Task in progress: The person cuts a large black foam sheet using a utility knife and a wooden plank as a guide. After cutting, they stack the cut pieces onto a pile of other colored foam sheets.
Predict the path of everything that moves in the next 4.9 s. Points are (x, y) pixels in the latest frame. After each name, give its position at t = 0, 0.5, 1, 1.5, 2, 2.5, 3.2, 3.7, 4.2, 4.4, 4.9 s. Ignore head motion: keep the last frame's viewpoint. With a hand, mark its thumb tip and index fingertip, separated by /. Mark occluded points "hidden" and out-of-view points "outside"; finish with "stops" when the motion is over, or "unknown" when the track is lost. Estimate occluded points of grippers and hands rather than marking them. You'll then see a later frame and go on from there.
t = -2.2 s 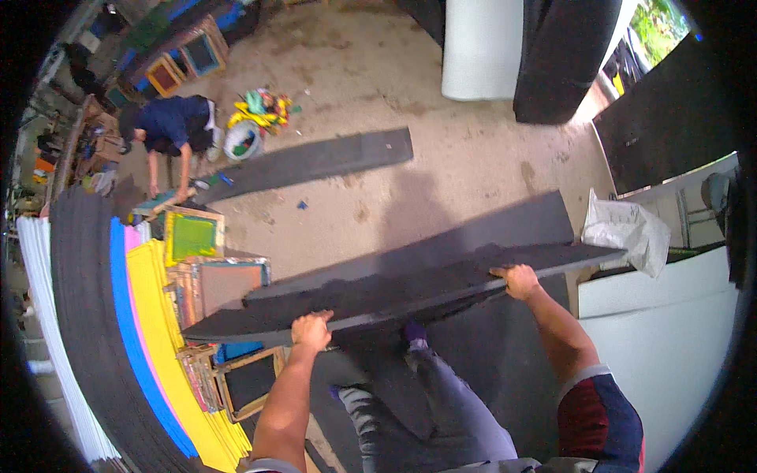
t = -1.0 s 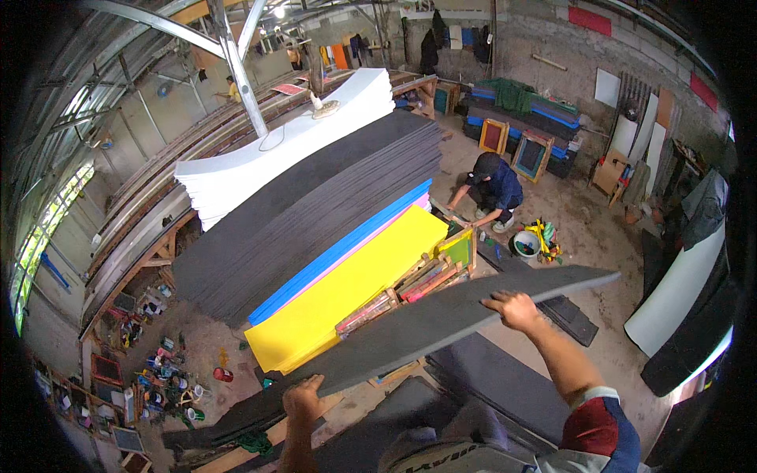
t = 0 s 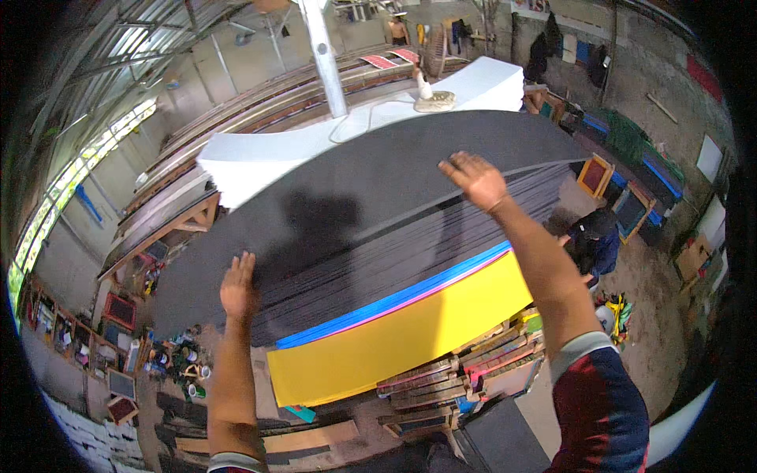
long black foam strip: (355, 192) (384, 208) (352, 219) (378, 200) stops
left hand: (253, 284)/(252, 258) (291, 292)/(291, 264) (314, 282)/(301, 257) (320, 281)/(300, 252) (318, 285)/(299, 250) (324, 280)/(303, 247) (420, 382)/(417, 366) outside outside outside/(503, 471) outside/(502, 469)
right hand: (462, 181)/(442, 165) (453, 216)/(438, 198) (470, 210)/(446, 191) (455, 211)/(440, 189) (417, 212)/(419, 205) (418, 212)/(420, 203) (432, 374)/(444, 352) outside/(497, 472) outside outside outside

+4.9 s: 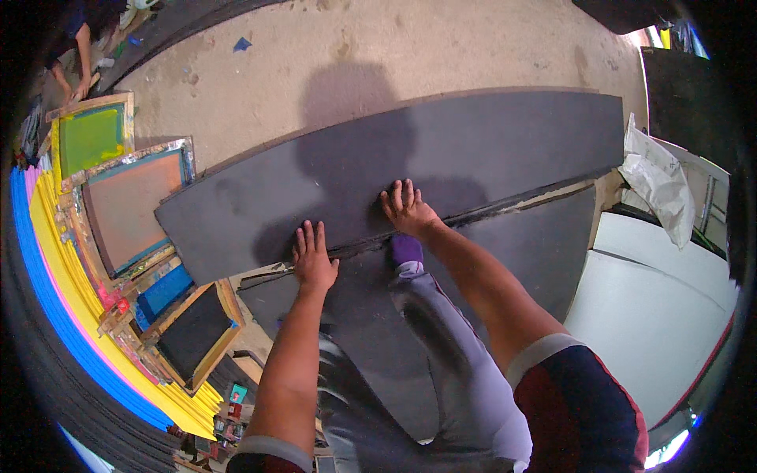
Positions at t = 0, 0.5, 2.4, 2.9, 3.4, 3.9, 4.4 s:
long black foam strip: (396, 168) (400, 174) outside hidden hidden hidden hidden
left hand: (334, 260)/(318, 222) (314, 264)/(303, 229) outside outside unknown
right hand: (394, 209)/(380, 192) (403, 224)/(388, 197) (483, 378)/(380, 340) unknown

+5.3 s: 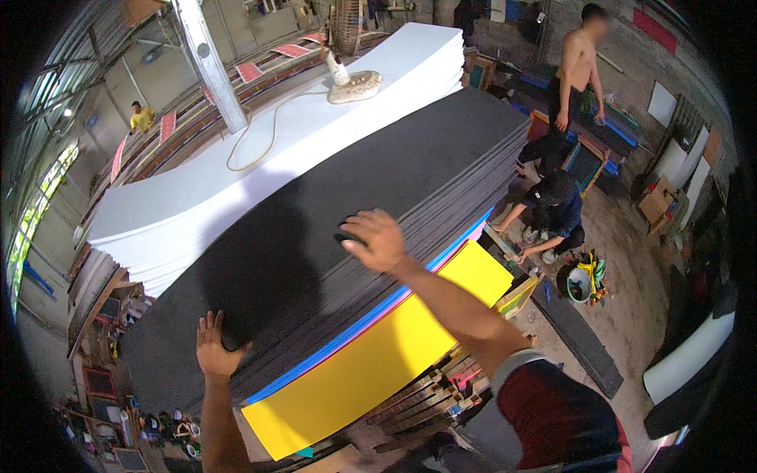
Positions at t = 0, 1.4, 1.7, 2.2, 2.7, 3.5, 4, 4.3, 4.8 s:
long black foam strip: (494, 432) (494, 432) (494, 432) (494, 432) (494, 432) (533, 460) (531, 472) outside outside
left hand: (248, 345)/(218, 313) (426, 431)/(418, 410) outside/(490, 462) outside outside/(518, 458) (519, 471)/(536, 458) (527, 467)/(533, 459) (526, 466)/(532, 459) outside
right hand: (343, 247)/(344, 227) (451, 440)/(464, 415) outside/(522, 457) outside outside/(540, 462) outside/(547, 464) outside outside outside

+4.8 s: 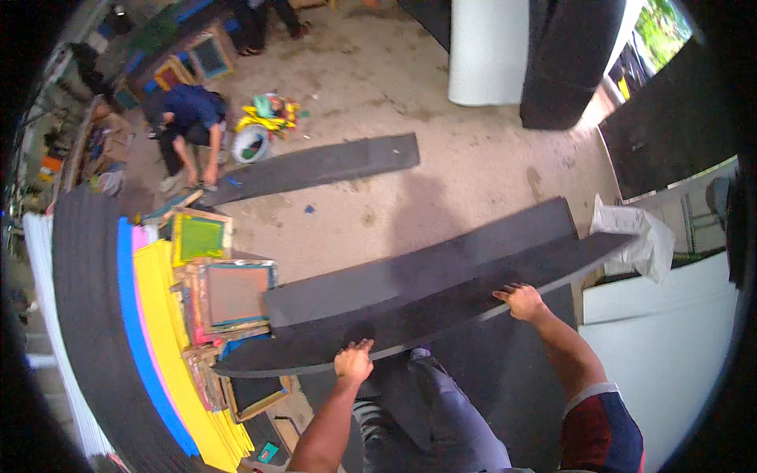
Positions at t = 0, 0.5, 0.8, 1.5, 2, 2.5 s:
long black foam strip: (426, 313) (297, 388) (198, 432) (115, 462) hidden (77, 366)
left hand: (365, 359)/(370, 341) (270, 438)/(261, 420) outside outside unknown
right hand: (510, 306)/(495, 291) (449, 338)/(413, 322) (307, 361)/(260, 356) (83, 375)/(78, 388) unknown

